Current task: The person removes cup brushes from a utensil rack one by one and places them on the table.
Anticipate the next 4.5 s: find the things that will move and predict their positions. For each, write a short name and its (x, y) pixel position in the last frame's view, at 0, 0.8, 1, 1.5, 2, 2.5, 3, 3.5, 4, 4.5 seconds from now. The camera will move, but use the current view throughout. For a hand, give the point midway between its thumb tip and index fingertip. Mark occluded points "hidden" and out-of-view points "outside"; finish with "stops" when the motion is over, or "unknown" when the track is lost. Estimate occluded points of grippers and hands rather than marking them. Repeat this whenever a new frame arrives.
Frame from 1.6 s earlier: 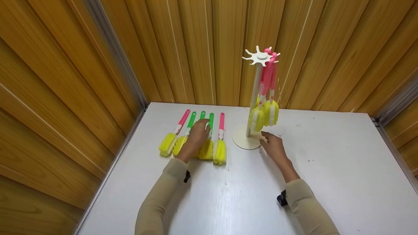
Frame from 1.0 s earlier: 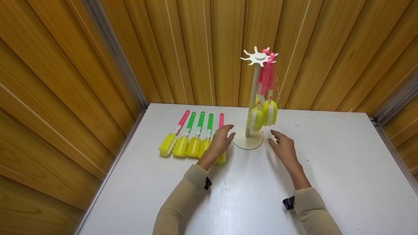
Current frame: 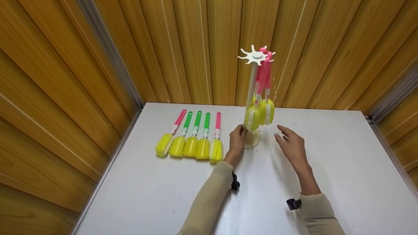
right hand: (281, 132) (278, 123) (277, 117) (266, 105) (261, 100) (260, 99) (260, 98) (261, 97) (263, 100) (265, 100)

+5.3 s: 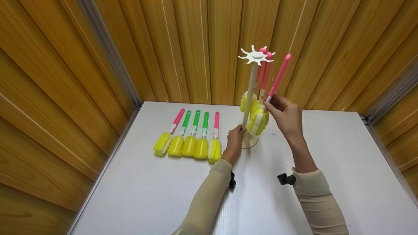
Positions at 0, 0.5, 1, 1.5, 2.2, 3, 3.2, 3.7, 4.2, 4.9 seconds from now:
pink-handled yellow sponge cup brush: (269, 99) (274, 104) (279, 111) (282, 119) (285, 128) (282, 135) (281, 136) (278, 140) stops
right hand: (270, 100) (276, 105) (281, 113) (284, 119) (287, 127) (285, 133) (284, 134) (282, 138) stops

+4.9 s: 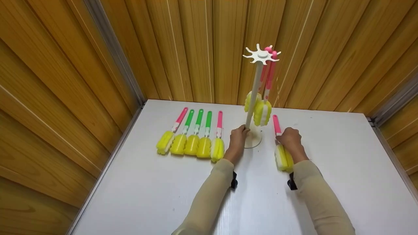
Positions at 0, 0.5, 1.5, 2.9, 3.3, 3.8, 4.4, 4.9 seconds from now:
pink-handled yellow sponge cup brush: (267, 92) (267, 92) (267, 92) (267, 93) (267, 91) (271, 90) (277, 91) (282, 94)
right hand: (283, 140) (284, 124) (272, 97) (268, 93) (269, 92) (273, 91) (278, 92) (283, 96)

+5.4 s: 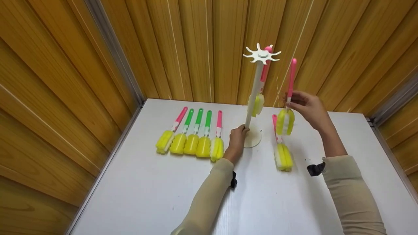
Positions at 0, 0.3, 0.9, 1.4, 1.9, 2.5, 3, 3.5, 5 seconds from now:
pink-handled yellow sponge cup brush: (289, 100) (292, 104) (298, 111) (303, 119) (304, 126) (304, 136) (302, 141) (298, 142) (293, 142)
right hand: (290, 101) (294, 105) (300, 111) (304, 116) (305, 123) (305, 133) (303, 137) (301, 137) (295, 137)

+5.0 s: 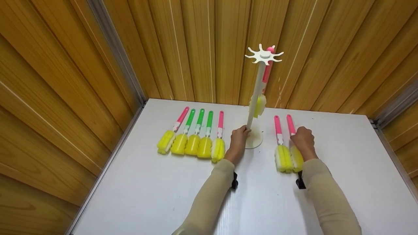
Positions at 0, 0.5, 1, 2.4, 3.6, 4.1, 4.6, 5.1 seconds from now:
right hand: (297, 138) (297, 139) (294, 131) (273, 90) (266, 83) (266, 83) (268, 81) (274, 79)

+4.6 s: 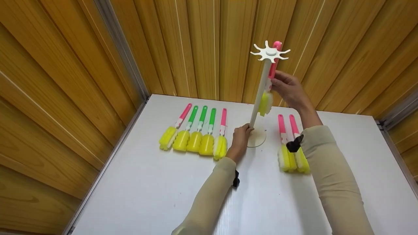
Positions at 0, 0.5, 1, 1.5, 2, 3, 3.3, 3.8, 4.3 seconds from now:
pink-handled yellow sponge cup brush: (270, 81) (276, 79) (286, 78) (299, 87) (305, 103) (322, 124) (323, 131) (324, 136) (318, 140)
right hand: (273, 79) (279, 77) (288, 77) (302, 84) (307, 98) (323, 116) (324, 122) (326, 127) (321, 131)

